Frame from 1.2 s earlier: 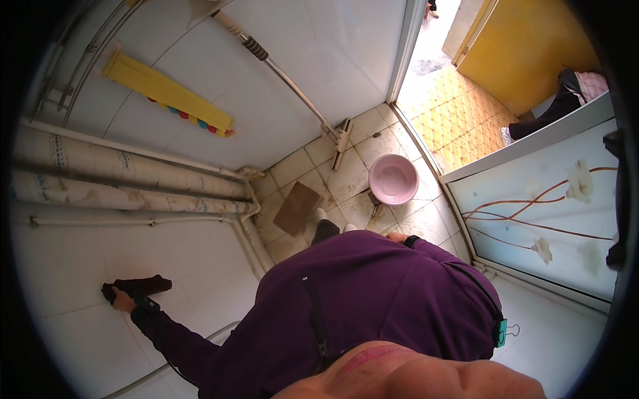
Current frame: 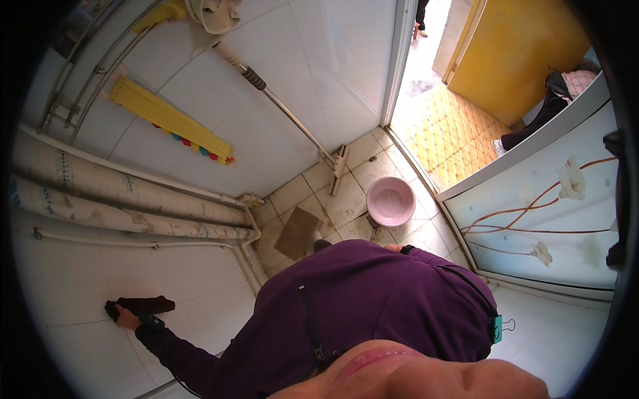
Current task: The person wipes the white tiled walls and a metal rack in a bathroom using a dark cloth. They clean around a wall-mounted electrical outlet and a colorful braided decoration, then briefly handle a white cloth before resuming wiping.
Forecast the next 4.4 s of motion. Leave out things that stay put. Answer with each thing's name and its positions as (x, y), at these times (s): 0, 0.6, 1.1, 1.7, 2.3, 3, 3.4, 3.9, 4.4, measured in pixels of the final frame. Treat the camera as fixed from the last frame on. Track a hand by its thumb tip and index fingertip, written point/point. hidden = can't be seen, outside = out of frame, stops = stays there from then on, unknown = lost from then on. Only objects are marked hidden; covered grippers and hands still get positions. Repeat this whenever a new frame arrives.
dark brown cloth: (141, 305) (141, 304) (141, 304) (143, 302) (142, 303) (280, 204) (306, 212) (309, 204) (311, 209)
left hand: (114, 301)/(122, 315) (114, 300)/(124, 311) (114, 299)/(122, 310) (114, 301)/(123, 312) (119, 301)/(121, 313) (271, 201)/(269, 190) (290, 212)/(287, 202) (296, 211)/(315, 212) (294, 208)/(300, 204)
right hand: (378, 258)/(380, 257) (379, 259)/(380, 257) (378, 259)/(379, 260) (385, 264)/(389, 265) (383, 258)/(388, 260) (312, 203)/(309, 197) (314, 208)/(311, 206) (315, 201)/(310, 206) (324, 200)/(317, 201)

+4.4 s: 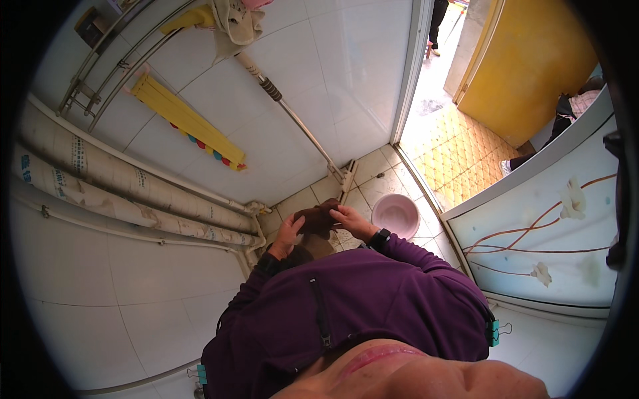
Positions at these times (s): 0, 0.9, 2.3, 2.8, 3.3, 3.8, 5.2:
dark brown cloth: (318, 219) (319, 220) (343, 217) (347, 222) (337, 226) (426, 73) (344, 177)
left hand: (301, 217)/(307, 214) (284, 214)/(288, 211) (295, 226)/(299, 214) (294, 234)/(295, 221) (285, 222)/(285, 216) (334, 87)/(338, 83) (275, 183)/(280, 179)
right hand: (331, 211)/(324, 212) (345, 207)/(337, 201) (399, 203)/(394, 199) (406, 199)/(398, 195) (384, 227)/(384, 220) (493, 101)/(495, 96) (390, 150)/(389, 148)

